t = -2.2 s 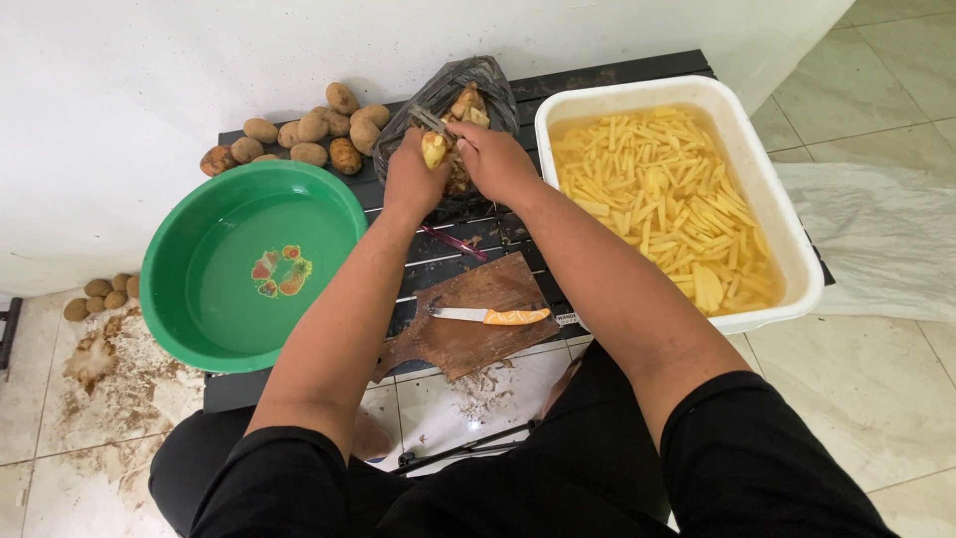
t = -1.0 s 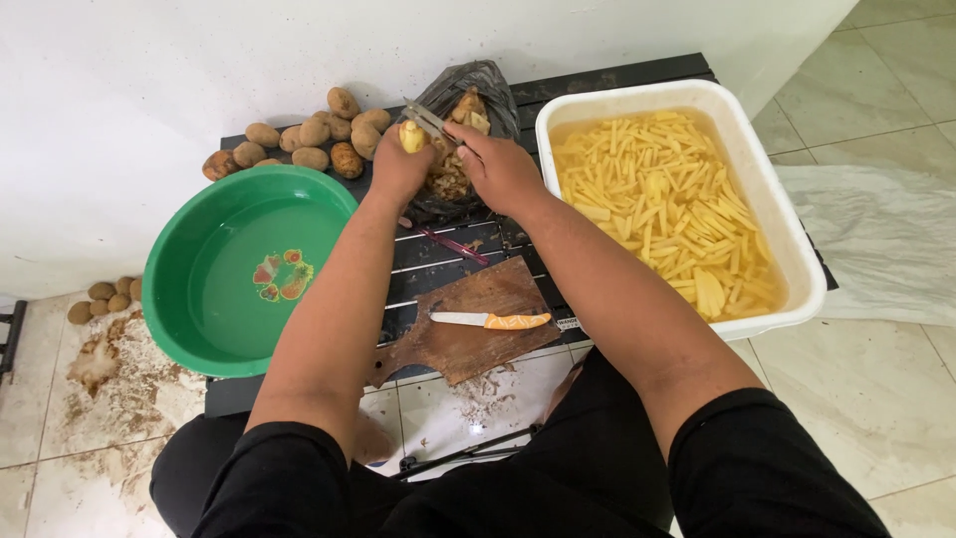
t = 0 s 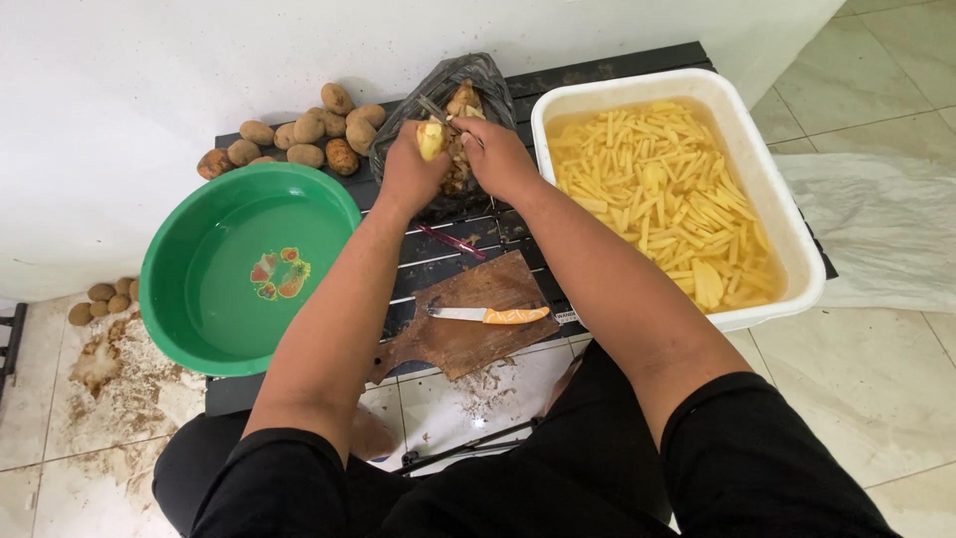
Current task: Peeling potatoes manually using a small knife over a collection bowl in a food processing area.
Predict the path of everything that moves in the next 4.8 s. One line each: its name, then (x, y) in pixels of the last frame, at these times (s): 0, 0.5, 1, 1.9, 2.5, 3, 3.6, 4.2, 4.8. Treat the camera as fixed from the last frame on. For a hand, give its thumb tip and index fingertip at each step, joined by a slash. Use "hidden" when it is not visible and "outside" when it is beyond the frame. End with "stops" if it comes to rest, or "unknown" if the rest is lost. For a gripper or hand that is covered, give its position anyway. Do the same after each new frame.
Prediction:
peeled yellow potato: (430, 140) (411, 133) (419, 135) (421, 133) (408, 133) (434, 147) (404, 136) (424, 134) (412, 142)
metal peeler: (444, 118) (426, 121) (437, 118) (445, 117) (424, 127) (439, 127) (426, 131) (447, 114) (427, 128)
left hand: (446, 155)/(430, 135) (428, 139)/(416, 130) (435, 148)/(422, 124) (436, 146)/(421, 124) (432, 148)/(417, 140) (439, 162)/(419, 144) (426, 144)/(411, 134) (443, 149)/(422, 124) (427, 154)/(411, 132)
right hand: (468, 129)/(456, 112) (460, 139)/(439, 116) (466, 141)/(449, 117) (470, 136)/(458, 116) (454, 144)/(436, 122) (464, 136)/(449, 123) (458, 145)/(438, 125) (469, 126)/(458, 109) (457, 143)/(436, 126)

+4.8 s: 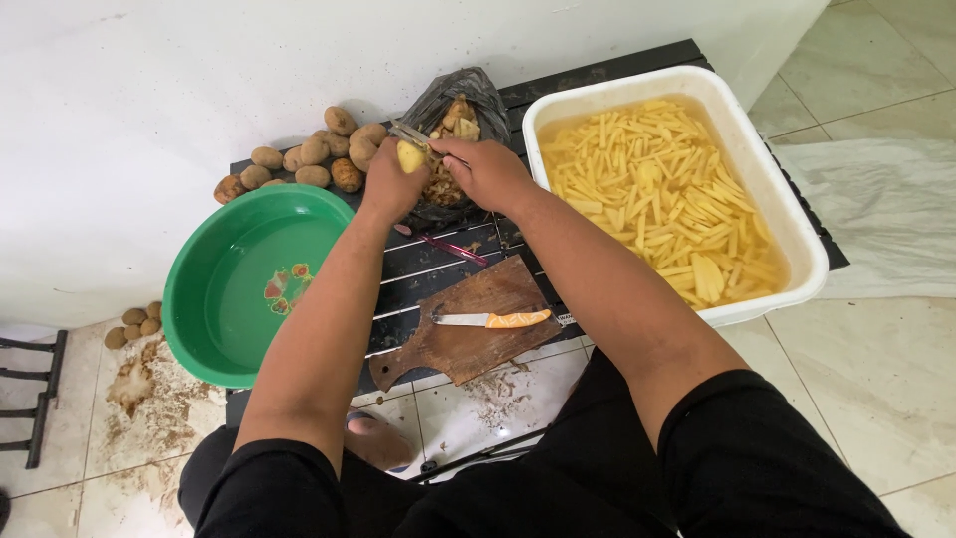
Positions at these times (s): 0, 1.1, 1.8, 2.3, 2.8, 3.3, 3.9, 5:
left hand: (424, 167)/(408, 146) (443, 170)/(421, 147) (438, 170)/(424, 165) (428, 160)/(416, 163) (424, 163)/(416, 165) (430, 163)/(419, 147) (421, 168)/(408, 163) (410, 184)/(397, 151)

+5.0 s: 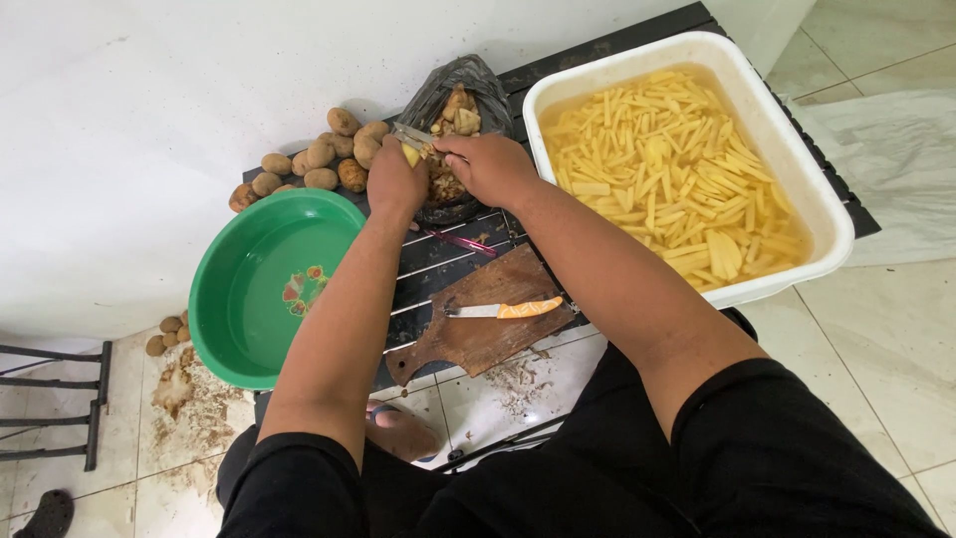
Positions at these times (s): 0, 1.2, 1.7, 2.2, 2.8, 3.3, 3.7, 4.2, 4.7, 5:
peeled yellow potato: (409, 154) (404, 142) (396, 141) (412, 147) (434, 164) (415, 155) (395, 156) (425, 145) (410, 144) (411, 153)
metal peeler: (423, 142) (423, 132) (416, 130) (423, 129) (443, 121) (438, 112) (411, 149) (425, 118) (414, 127) (435, 120)
left hand: (414, 179)/(399, 146) (423, 150)/(408, 137) (417, 156)/(404, 134) (430, 164)/(419, 137) (436, 181)/(422, 116) (435, 167)/(419, 158) (425, 155)/(404, 140) (448, 162)/(428, 146) (434, 155)/(414, 143) (436, 165)/(410, 145)
right hand: (454, 149)/(436, 136) (452, 144)/(436, 126) (449, 147)/(430, 126) (451, 142)/(436, 131) (460, 143)/(450, 100) (452, 134)/(448, 100) (444, 153)/(424, 135) (455, 129)/(436, 109) (449, 142)/(430, 125) (464, 128)/(448, 117)

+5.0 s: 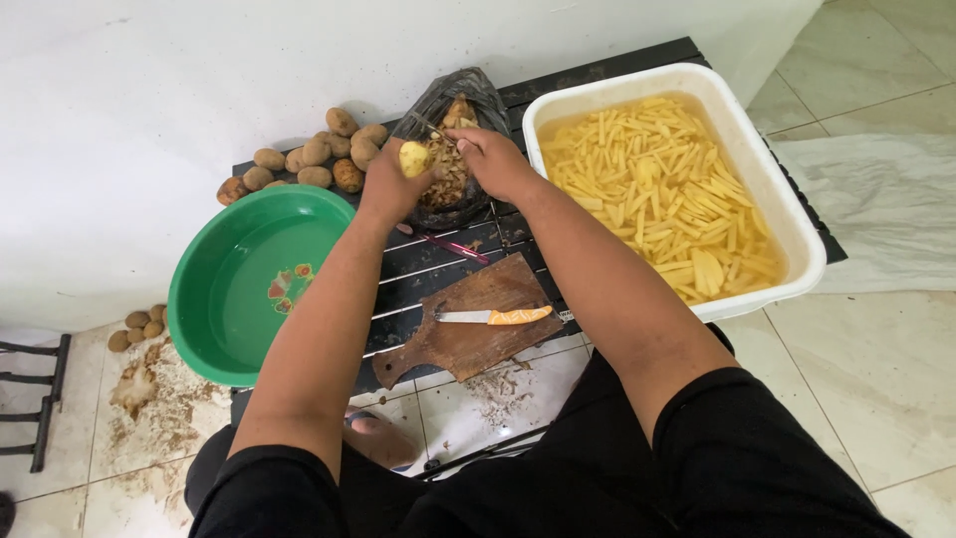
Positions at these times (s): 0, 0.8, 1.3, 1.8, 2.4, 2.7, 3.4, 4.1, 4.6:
peeled yellow potato: (414, 158) (418, 160) (395, 151) (407, 158) (412, 151) (415, 154) (417, 159) (403, 151) (420, 159)
metal peeler: (438, 129) (419, 138) (415, 143) (433, 134) (420, 132) (430, 128) (419, 142) (415, 143) (433, 131)
left hand: (437, 171)/(413, 150) (435, 173)/(420, 156) (412, 155)/(399, 146) (421, 167)/(408, 150) (424, 160)/(414, 145) (423, 163)/(416, 147) (431, 166)/(413, 156) (415, 149)/(400, 141) (431, 169)/(415, 147)
right hand: (465, 138)/(450, 127) (451, 145)/(434, 135) (449, 154)/(432, 138) (458, 145)/(445, 131) (451, 148)/(435, 132) (454, 141)/(444, 123) (448, 154)/(432, 141) (448, 153)/(432, 137) (460, 144)/(448, 129)

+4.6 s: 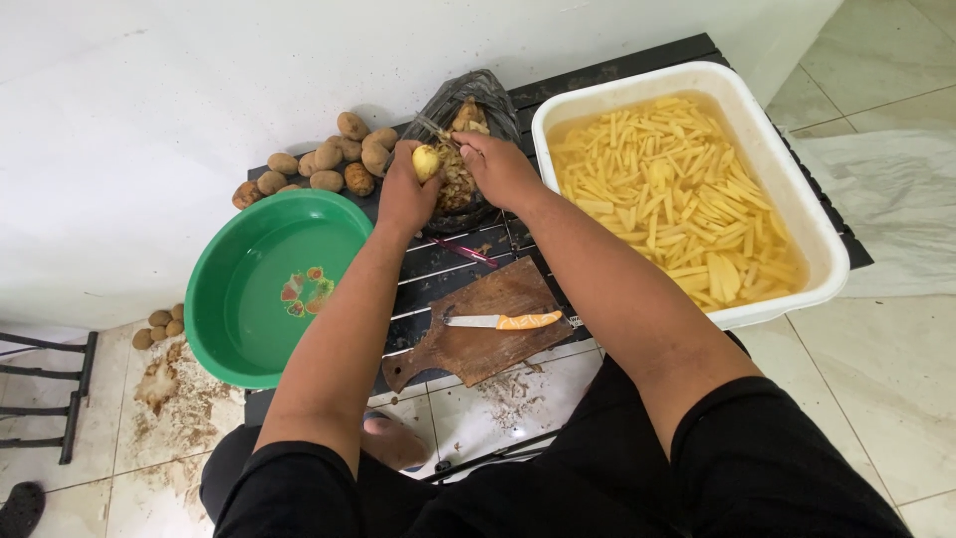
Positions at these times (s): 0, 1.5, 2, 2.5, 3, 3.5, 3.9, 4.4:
peeled yellow potato: (426, 161) (428, 159) (436, 160) (447, 194) (347, 199) (298, 292) (294, 308) (308, 292)
metal peeler: (441, 133) (441, 135) (452, 147) (446, 139) (438, 161) (392, 161) (389, 177) (389, 177)
pink toothbrush: (459, 250) (459, 250) (459, 250) (459, 250) (459, 250) (459, 250) (439, 225) (466, 223)
left hand: (437, 172)/(421, 150) (433, 171)/(421, 145) (448, 169)/(430, 149) (440, 214)/(440, 183) (368, 205)/(347, 185) (315, 303)/(288, 285) (294, 320)/(290, 304) (299, 300)/(296, 280)
right hand: (467, 146)/(456, 131) (466, 147)/(454, 134) (464, 154)/(455, 141) (468, 155)/(461, 120) (464, 168)/(456, 143) (444, 182)/(451, 174) (462, 231)/(471, 217) (490, 235)/(497, 228)

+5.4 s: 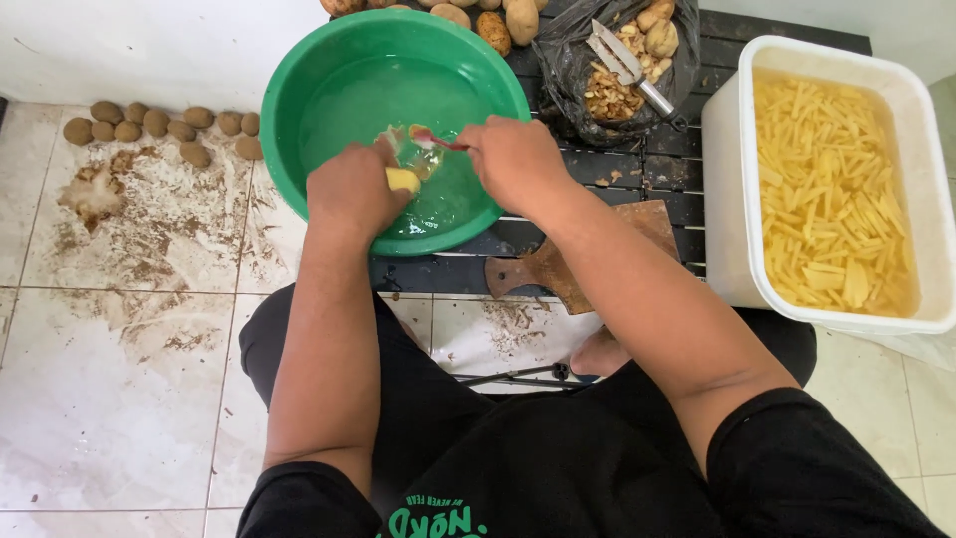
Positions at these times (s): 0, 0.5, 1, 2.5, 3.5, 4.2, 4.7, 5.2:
peeled yellow potato: (400, 181) (395, 140) (399, 142) (395, 145) (397, 144) (397, 142) (384, 131) (400, 134)
pink toothbrush: (448, 145) (461, 113) (424, 141) (420, 155) (416, 149) (414, 139) (422, 152) (425, 138)
left hand: (406, 193)/(390, 173) (413, 155)/(384, 120) (418, 164)/(403, 146) (414, 164)/(388, 147) (419, 160)/(386, 134) (419, 158)/(391, 145) (404, 142)/(379, 132) (420, 150)/(395, 134)
right hand: (478, 150)/(468, 157) (491, 135)/(464, 101) (466, 183)/(434, 154) (458, 203)/(432, 169) (452, 192)/(426, 157) (450, 183)/(425, 149) (461, 205)/(435, 165) (461, 183)/(435, 148)

